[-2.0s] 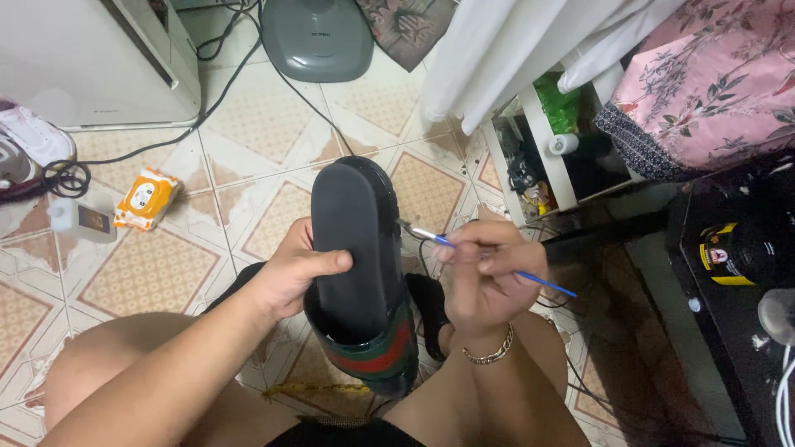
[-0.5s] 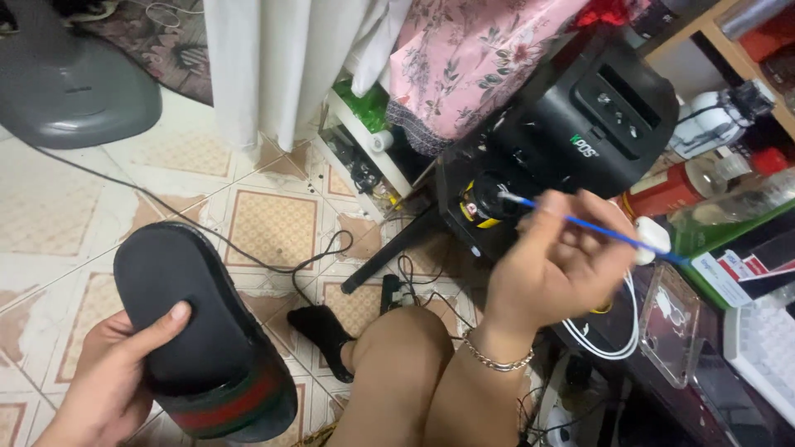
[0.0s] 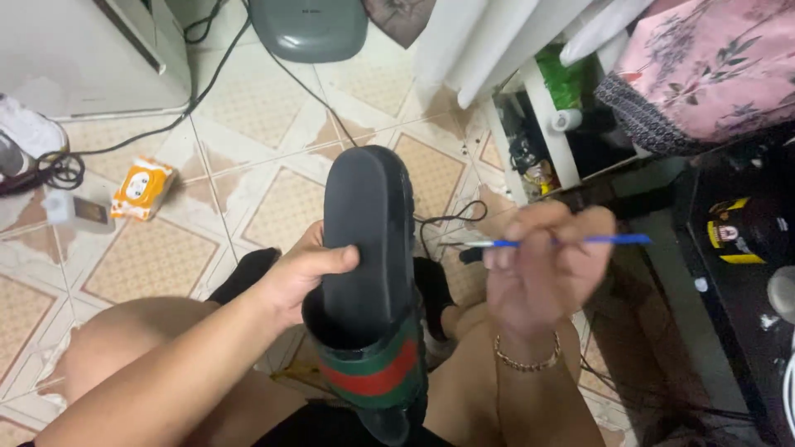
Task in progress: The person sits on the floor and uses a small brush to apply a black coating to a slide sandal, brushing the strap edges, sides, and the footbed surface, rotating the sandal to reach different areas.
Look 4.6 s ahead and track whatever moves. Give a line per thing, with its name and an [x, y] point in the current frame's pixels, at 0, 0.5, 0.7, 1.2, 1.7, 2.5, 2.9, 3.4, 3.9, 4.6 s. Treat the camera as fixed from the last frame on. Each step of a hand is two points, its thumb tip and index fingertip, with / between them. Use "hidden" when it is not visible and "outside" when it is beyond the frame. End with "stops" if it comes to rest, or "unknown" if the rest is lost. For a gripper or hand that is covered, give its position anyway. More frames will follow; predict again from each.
black slide sandal with green and red strap: [368, 296] [353, 299] [353, 300] [336, 363] outside outside outside outside outside outside
small blue paintbrush: [547, 242] [500, 223] [492, 238] [557, 302] outside outside outside outside outside outside
left hand: [355, 254]/[384, 228] [338, 258]/[368, 230] [339, 261]/[368, 232] [295, 297]/[349, 282] outside outside outside outside outside outside
right hand: [552, 249]/[572, 243] [481, 218]/[503, 217] [477, 229]/[497, 230] [558, 286]/[581, 296] outside outside outside outside outside outside

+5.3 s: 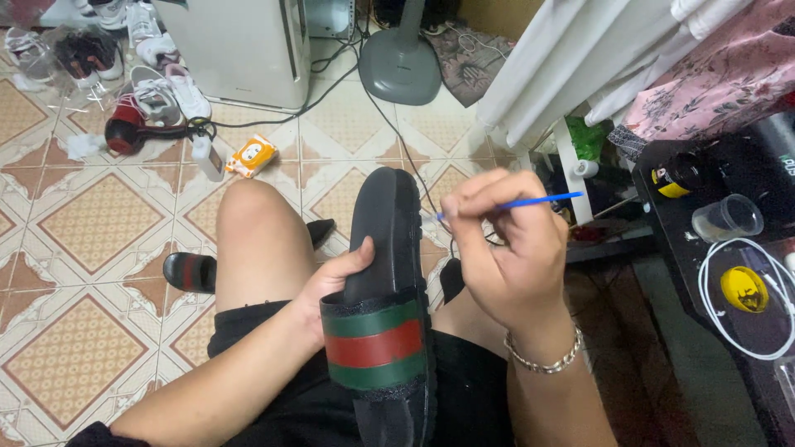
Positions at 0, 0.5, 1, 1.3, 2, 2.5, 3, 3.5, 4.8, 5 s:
small blue paintbrush: [503, 206] [496, 208] [490, 203] [493, 211] [501, 223] [509, 215] [505, 234] [505, 220] [503, 231] [508, 219]
right hand: [449, 206]/[473, 203] [443, 204]/[466, 206] [442, 198]/[462, 200] [444, 206]/[465, 208] [451, 230]/[476, 227] [460, 211]/[488, 213] [455, 234]/[484, 232] [455, 217]/[485, 218] [455, 223]/[487, 226] [461, 215]/[493, 217]

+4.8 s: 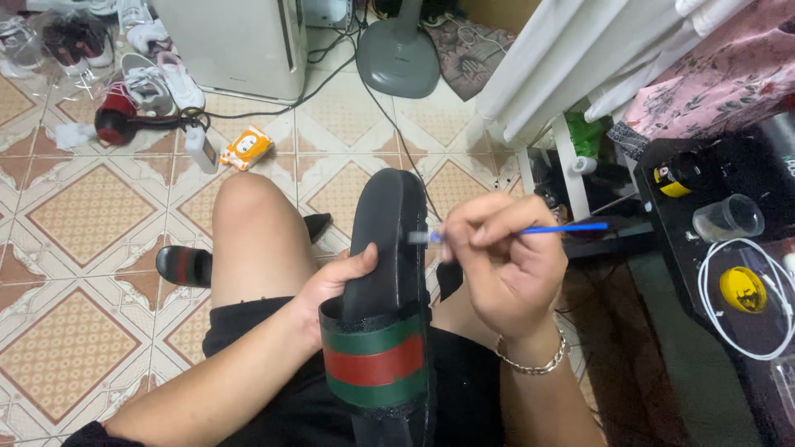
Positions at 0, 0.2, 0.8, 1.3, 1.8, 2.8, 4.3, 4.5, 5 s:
black slide sandal with green and red strap: [381, 318] [382, 316] [384, 313] [382, 314] [382, 316] [383, 311] [375, 298] [380, 311] [381, 308]
small blue paintbrush: [508, 232] [513, 220] [511, 231] [510, 242] [503, 258] [535, 254] [723, 209] [552, 260] [525, 249]
left hand: [371, 246]/[410, 252] [370, 243]/[410, 251] [370, 240]/[415, 256] [371, 240]/[413, 250] [369, 242]/[408, 248] [372, 241]/[420, 249] [360, 232]/[390, 239] [368, 242]/[398, 247] [371, 243]/[406, 243]
right hand: [458, 223]/[492, 226] [465, 215]/[498, 217] [466, 226]/[500, 230] [460, 249]/[497, 249] [459, 261]/[494, 259] [470, 254]/[505, 258] [727, 189]/[743, 209] [540, 252]/[560, 260] [477, 253]/[508, 253]

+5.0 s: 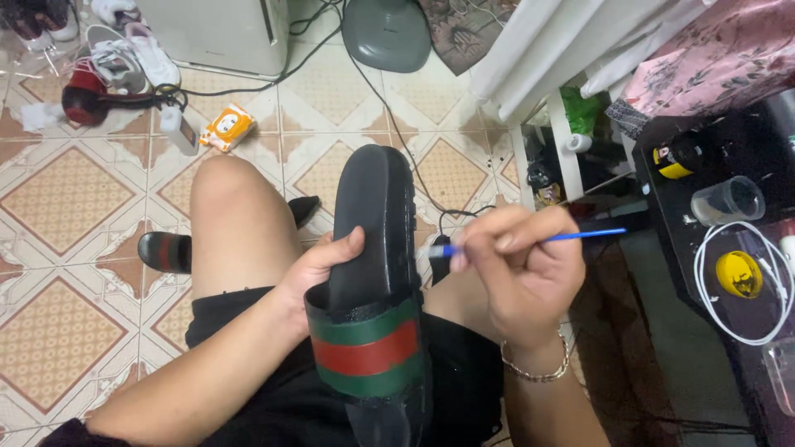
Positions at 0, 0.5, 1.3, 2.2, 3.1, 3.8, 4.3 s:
black slide sandal with green and red strap: [370, 302] [374, 303] [373, 302] [375, 303] [372, 276] [363, 258] [362, 258]
small blue paintbrush: [522, 242] [519, 251] [519, 264] [530, 255] [555, 261] [539, 298] [539, 299]
left hand: [358, 233]/[396, 232] [363, 232]/[404, 236] [359, 233]/[395, 232] [363, 235]/[401, 229] [354, 219]/[380, 212] [347, 213]/[366, 207] [350, 214]/[367, 207]
right hand: [471, 246]/[504, 247] [471, 253]/[505, 256] [468, 268]/[506, 272] [480, 254]/[516, 257] [516, 241]/[547, 253] [503, 289]/[531, 295] [498, 284]/[528, 295]

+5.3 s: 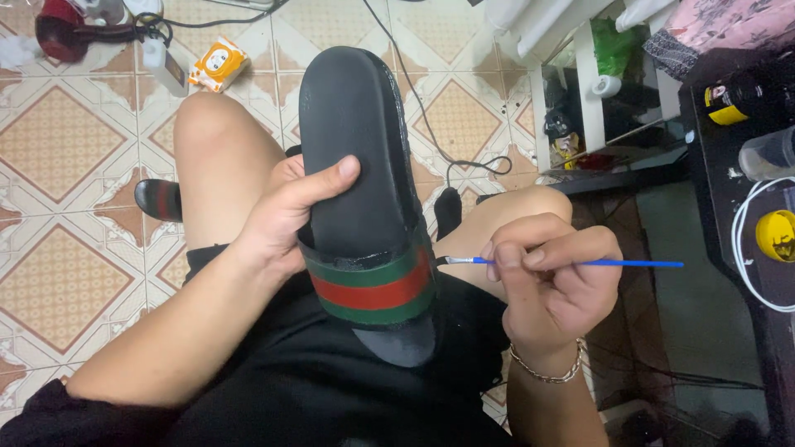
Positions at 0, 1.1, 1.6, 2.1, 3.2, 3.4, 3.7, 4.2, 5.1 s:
black slide sandal with green and red strap: [364, 214] [366, 217] [369, 220] [371, 223] [375, 231] [375, 233] [371, 237] [359, 241] [368, 238]
small blue paintbrush: [559, 262] [559, 264] [560, 262] [561, 246] [553, 206] [544, 181] [552, 188] [550, 193] [537, 210]
left hand: [352, 166]/[372, 163] [359, 170]/[379, 170] [361, 172]/[381, 170] [364, 175]/[383, 175] [369, 184]/[388, 180] [369, 186]/[388, 183] [363, 183]/[384, 179] [346, 184]/[375, 174] [358, 190]/[383, 177]
right hand: [508, 241]/[548, 250] [502, 240]/[540, 251] [501, 235]/[535, 253] [497, 220]/[538, 229] [506, 182]/[541, 199] [496, 153]/[541, 166] [494, 167]/[538, 178] [502, 164]/[546, 182] [486, 183]/[533, 203]

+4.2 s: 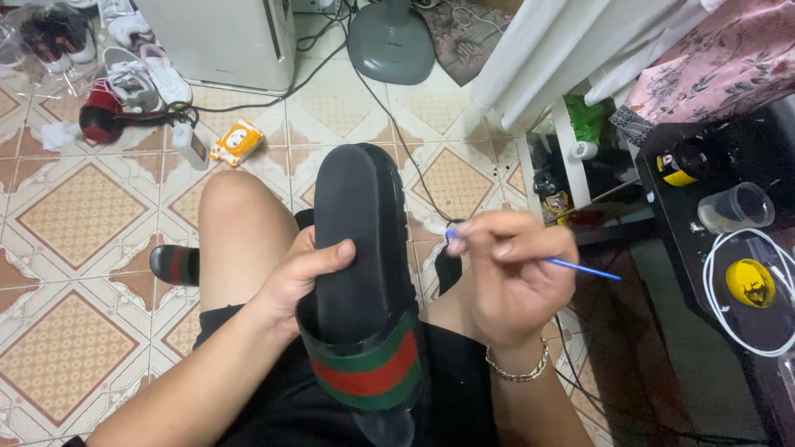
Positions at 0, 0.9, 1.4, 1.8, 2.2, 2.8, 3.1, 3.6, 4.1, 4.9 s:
black slide sandal with green and red strap: [363, 297] [371, 294] [373, 289] [377, 289] [375, 287] [364, 255] [347, 216] [362, 209] [390, 212] [393, 242]
small blue paintbrush: [522, 252] [511, 266] [525, 238] [525, 235] [522, 254] [552, 249] [484, 282] hidden hidden hidden
left hand: [351, 247]/[377, 237] [362, 252]/[383, 240] [369, 257]/[382, 240] [377, 265]/[387, 243] [376, 266]/[384, 241] [360, 236]/[365, 227] [309, 187]/[330, 188] [330, 202]/[345, 189] [224, 215]/[354, 182] [359, 257]/[390, 260]
right hand: [481, 229]/[518, 243] [468, 245]/[507, 261] [482, 219]/[515, 238] [493, 215]/[528, 231] [480, 228]/[512, 244] [534, 234]/[547, 229] [490, 265]/[474, 234] [462, 254]/[447, 215] [487, 232]/[470, 210] [472, 208]/[479, 164]

